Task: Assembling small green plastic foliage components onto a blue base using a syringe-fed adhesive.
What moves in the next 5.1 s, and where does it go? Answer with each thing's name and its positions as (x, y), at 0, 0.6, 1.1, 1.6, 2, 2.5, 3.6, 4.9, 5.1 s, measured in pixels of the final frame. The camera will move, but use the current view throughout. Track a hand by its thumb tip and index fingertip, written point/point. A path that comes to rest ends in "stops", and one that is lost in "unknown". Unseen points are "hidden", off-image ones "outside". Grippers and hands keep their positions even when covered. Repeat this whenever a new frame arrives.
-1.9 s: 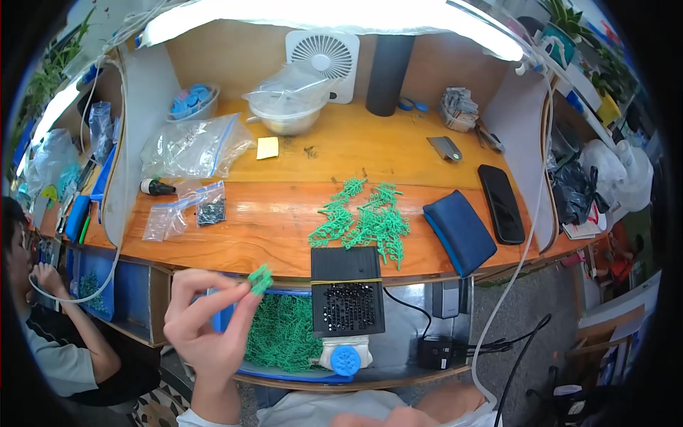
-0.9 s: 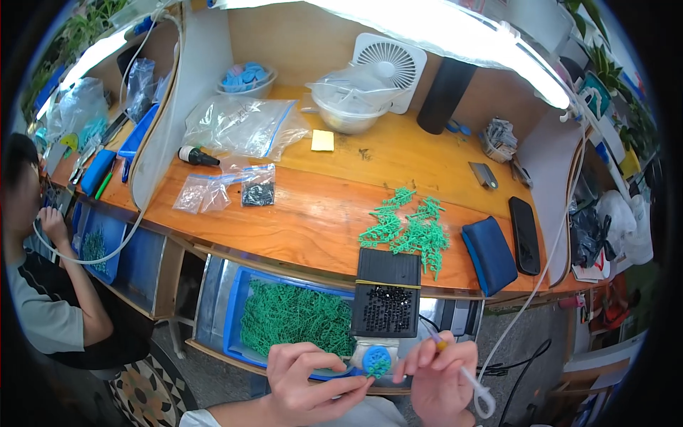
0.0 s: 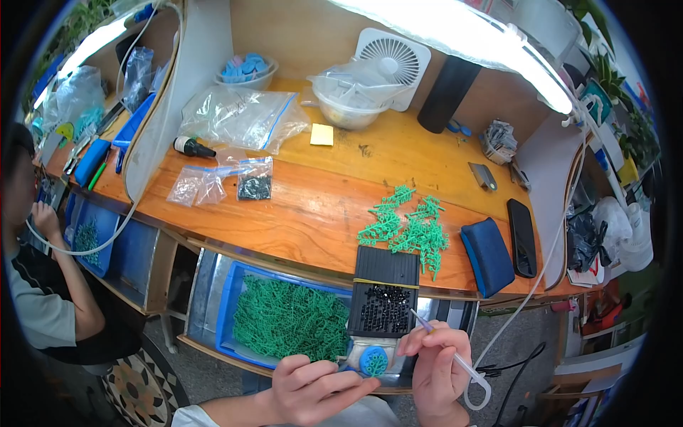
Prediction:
syringe-like applicator with tube: (442, 343) (446, 354) (438, 356) (415, 361) (423, 357) (426, 338) (434, 355) (431, 364) (427, 375)
right hand: (453, 350)/(424, 341) (461, 356)/(420, 346) (429, 361)/(414, 352) (377, 358)/(380, 352) (385, 354)/(386, 351) (396, 332)/(394, 330) (414, 360)/(402, 355) (403, 363)/(398, 357) (396, 375)/(393, 366)

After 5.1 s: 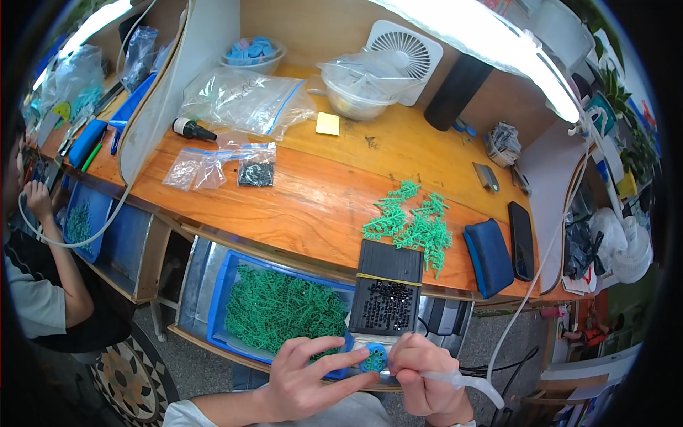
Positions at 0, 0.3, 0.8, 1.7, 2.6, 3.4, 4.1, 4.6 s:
syringe-like applicator with tube: (429, 375) (423, 378) (429, 337) (428, 372) (432, 335) (398, 373) (433, 335) (428, 330)
right hand: (398, 374)/(394, 365) (383, 373)/(385, 365) (393, 328)/(394, 326) (399, 376)/(392, 367) (404, 328)/(400, 326) (361, 360)/(365, 356) (394, 326)/(396, 325) (393, 324)/(395, 322)

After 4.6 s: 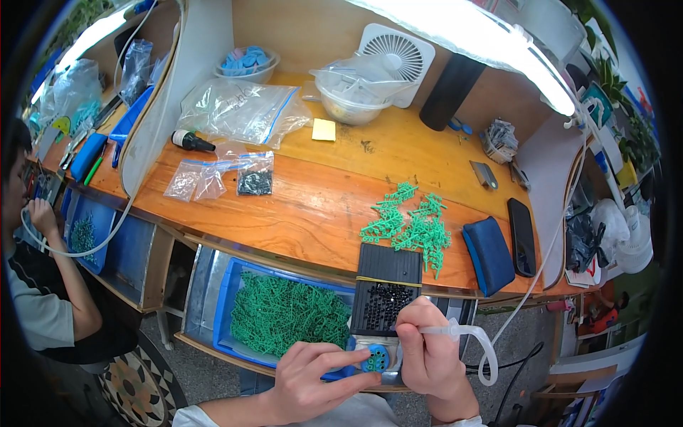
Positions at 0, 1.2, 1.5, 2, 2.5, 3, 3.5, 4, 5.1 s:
syringe-like applicator with tube: (429, 330) (412, 378) (441, 332) (431, 366) (415, 380) (421, 371) (436, 330) (430, 332) (445, 364)
right hand: (394, 325)/(396, 323) (372, 372)/(374, 366) (407, 328)/(408, 328) (400, 371)/(392, 362) (373, 378)/(375, 371) (385, 365)/(385, 362) (402, 325)/(406, 324) (395, 328)/(398, 325) (432, 368)/(415, 355)

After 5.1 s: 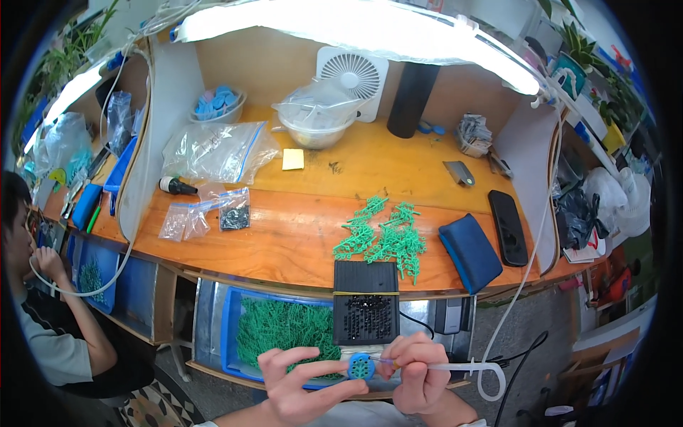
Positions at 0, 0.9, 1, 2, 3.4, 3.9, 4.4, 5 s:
syringe-like applicator with tube: (429, 366) (457, 371) (459, 370) (450, 370) (450, 366) (445, 367) (439, 362) (439, 363)
green plastic foliage sprig: hidden hidden hidden hidden hidden hidden (289, 222) (293, 306)
pile of green plastic sprigs: (382, 237) (398, 248) (395, 244) (349, 238) (327, 243) stops
left hand: (351, 391)/(352, 384) (414, 276)/(423, 248) (412, 269)/(419, 244) (405, 222)/(397, 214) (322, 290)/(332, 252) (310, 294)/(315, 290) (286, 231)/(282, 220) (295, 318)/(278, 289)
right hand: (415, 371)/(400, 360) (439, 376)/(419, 370) (441, 374)/(420, 369) (436, 377)/(416, 368) (440, 373)/(417, 363) (432, 370)/(412, 364) (422, 366)/(404, 362) (424, 366)/(405, 363)

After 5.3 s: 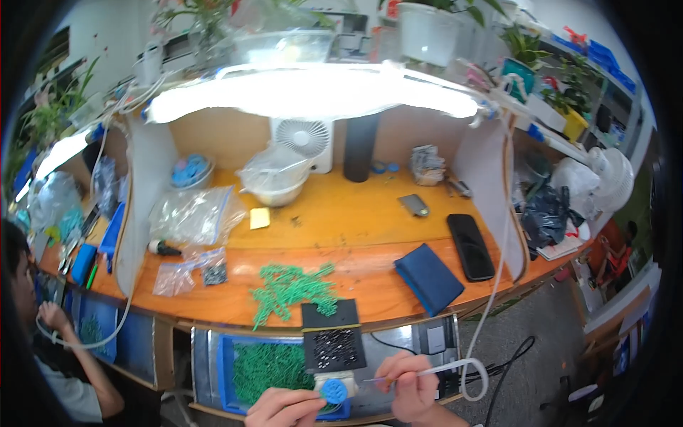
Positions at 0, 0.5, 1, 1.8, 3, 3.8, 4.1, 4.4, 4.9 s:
syringe-like applicator with tube: (417, 374) (425, 373) (414, 381) (402, 385) (357, 386) (367, 362) (376, 387) (374, 392) (375, 366)
green plastic foliage sprig: (323, 399) (330, 396) (336, 393) (341, 393) (345, 393) stops
left hand: (313, 404)/(317, 401) (331, 402)/(333, 394) (320, 410)/(313, 395) (333, 408)/(333, 406) (344, 409)/(345, 404) (349, 412)/(350, 404) (350, 414)/(350, 404) (343, 410)/(347, 403) (350, 413)/(349, 404)
right hand: (407, 379)/(389, 376) (425, 372)/(408, 372) (411, 383)/(394, 381) (397, 388)/(379, 383) (327, 388)/(331, 383) (338, 366)/(339, 363) (348, 389)/(349, 384) (339, 394)/(345, 387) (343, 368)/(341, 366)

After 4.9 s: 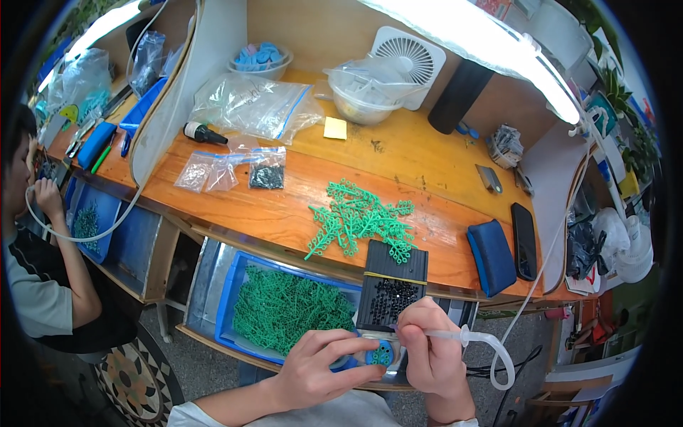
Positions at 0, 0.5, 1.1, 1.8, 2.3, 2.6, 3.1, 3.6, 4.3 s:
syringe-like applicator with tube: (435, 334) (442, 358) (433, 364) (434, 358) (412, 368) (438, 347) (443, 348) (436, 370) (433, 372)
right hand: (397, 329)/(398, 326) (416, 363)/(404, 353) (400, 360)/(395, 357) (406, 356)/(398, 349) (376, 358)/(378, 352) (386, 347)/(387, 342) (401, 344)/(400, 338) (409, 375)/(401, 361) (401, 376)/(397, 362)

